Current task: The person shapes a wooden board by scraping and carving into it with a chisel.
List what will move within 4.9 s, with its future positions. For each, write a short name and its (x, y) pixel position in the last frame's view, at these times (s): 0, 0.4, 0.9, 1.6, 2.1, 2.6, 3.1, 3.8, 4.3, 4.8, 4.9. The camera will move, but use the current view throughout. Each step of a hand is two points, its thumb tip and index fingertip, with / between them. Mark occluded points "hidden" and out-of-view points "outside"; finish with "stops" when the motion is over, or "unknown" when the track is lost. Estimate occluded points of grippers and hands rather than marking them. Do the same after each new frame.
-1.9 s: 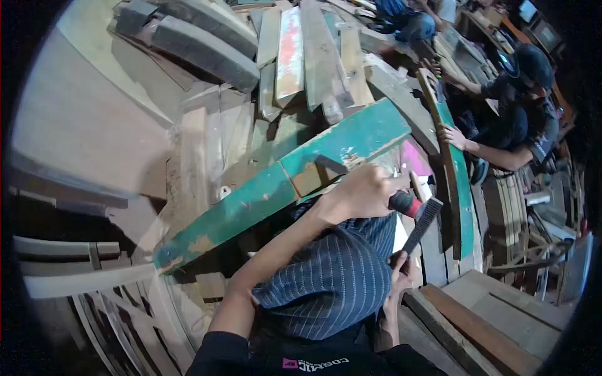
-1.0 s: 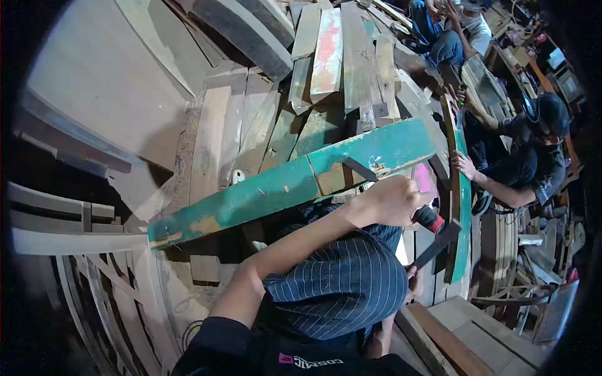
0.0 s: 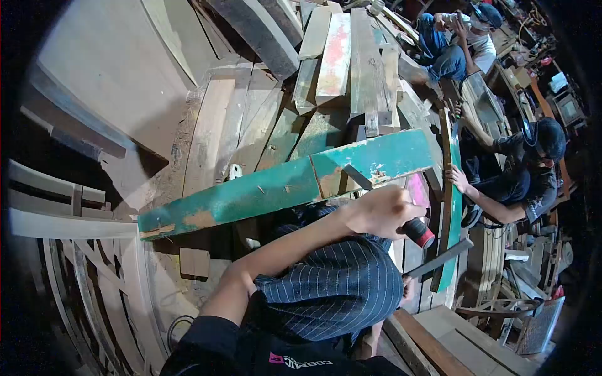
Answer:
flat dark metal rasp: (435, 261) (433, 263) (423, 254) (424, 257) (437, 270) (448, 268) (427, 263) (427, 250) (441, 260) (445, 268) (426, 252)
right hand: (411, 275)/(393, 276) (409, 276)/(396, 280) (407, 272)/(394, 277) (404, 276)/(393, 281) (407, 276)/(398, 278) (422, 278)/(404, 282) (404, 275)/(397, 283) (411, 272)/(401, 277) (414, 274)/(406, 274) (418, 276)/(404, 282) (408, 271)/(401, 281)

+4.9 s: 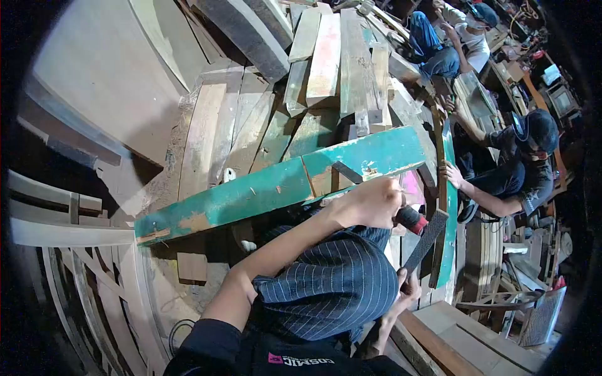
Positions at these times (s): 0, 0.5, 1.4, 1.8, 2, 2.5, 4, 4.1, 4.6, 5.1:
chisel with red and black handle: (380, 196) (380, 195) (195, 173) (251, 163) (325, 184) (330, 196) (365, 213) (361, 210) (368, 219) (365, 211)
flat dark metal rasp: (421, 248) (423, 242) (396, 257) (386, 259) (404, 237) (415, 260) hidden hidden hidden hidden
left hand: (391, 216)/(402, 207) (395, 220)/(405, 207) (180, 145)/(179, 163) (276, 152)/(263, 155) (341, 200)/(348, 186) (339, 220)/(353, 211) (275, 217)/(262, 166) stops
right hand: (404, 268)/(397, 278) (413, 272)/(409, 274) (395, 255)/(396, 255) (381, 263)/(386, 260) (404, 242)/(403, 237) (348, 233)/(343, 227) (372, 236)/(374, 212) (368, 234)/(370, 210) (373, 241)/(377, 219) (370, 228)/(373, 209)

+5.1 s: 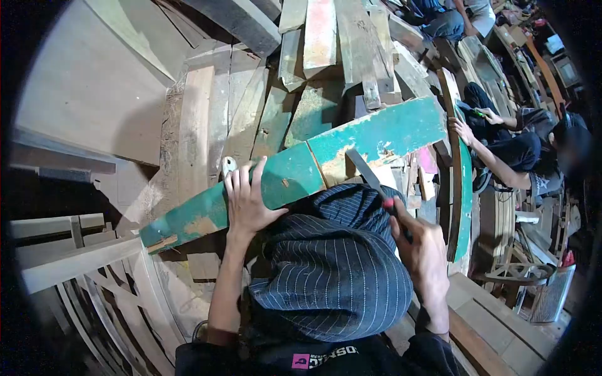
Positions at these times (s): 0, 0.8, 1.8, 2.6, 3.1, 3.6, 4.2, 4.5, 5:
chisel with red and black handle: (386, 200) (391, 207) (366, 188) (375, 201) (378, 209) (367, 197) (368, 217) (363, 217) (341, 184)
right hand: (392, 220)/(394, 198) (398, 227)/(400, 204) (370, 207)/(373, 187) (382, 217)/(386, 201) (387, 225)/(391, 209) (370, 211)/(377, 200) (377, 253)/(384, 217) (372, 254)/(373, 218) (346, 211)/(349, 183)

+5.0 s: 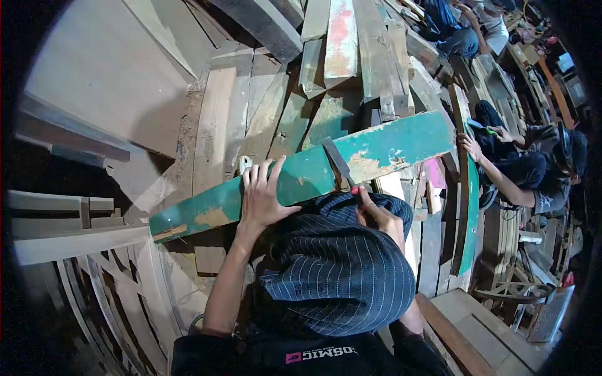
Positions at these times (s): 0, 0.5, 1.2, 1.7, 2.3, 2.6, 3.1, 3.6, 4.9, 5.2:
chisel with red and black handle: (354, 187) (383, 212) (419, 190) (416, 146) (391, 150) (456, 153) (456, 158) (457, 170) (437, 170) (419, 159)
right hand: (357, 213)/(361, 187) (399, 236)/(425, 213) (478, 176)/(460, 192) (466, 120)/(456, 134) (436, 119)/(431, 129) (509, 141)/(497, 157) (505, 153)/(495, 165) (515, 160)/(501, 180) (490, 159)/(478, 171) (469, 139)/(458, 152)

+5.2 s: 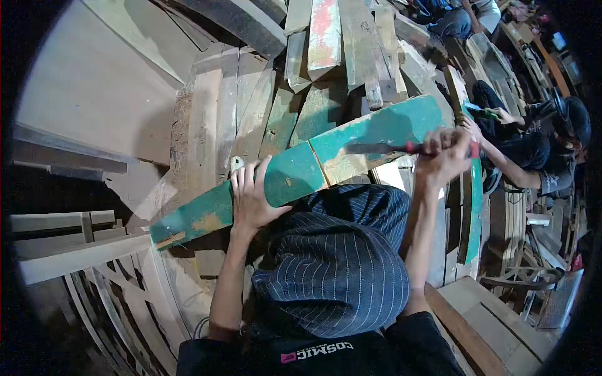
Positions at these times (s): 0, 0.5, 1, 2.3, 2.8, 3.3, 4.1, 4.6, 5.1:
chisel with red and black handle: (410, 148) (420, 149) (424, 148) (405, 206) (371, 197) (378, 210) (368, 208) (357, 200) (374, 192)
right hand: (464, 122)/(452, 137) (480, 127)/(469, 142) (474, 121)/(465, 138) (416, 228)/(430, 211) (375, 213)/(379, 202) (380, 225)/(388, 236) (371, 220)/(378, 234) (361, 216)/(366, 224) (387, 237)/(395, 215)

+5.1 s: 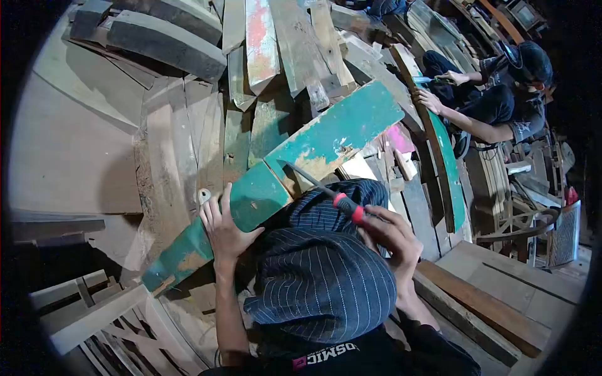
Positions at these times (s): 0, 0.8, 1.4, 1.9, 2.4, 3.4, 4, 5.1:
chisel with red and black handle: (337, 197) (344, 221) (340, 213) (338, 214) (335, 217) (332, 221) (330, 221) (315, 191)
right hand: (361, 237)/(363, 215) (357, 247)/(352, 218) (354, 248)/(348, 211) (355, 248)/(345, 214) (346, 253)/(342, 216) (335, 261)/(343, 220) (333, 262)/(339, 218) (322, 220)/(323, 189)

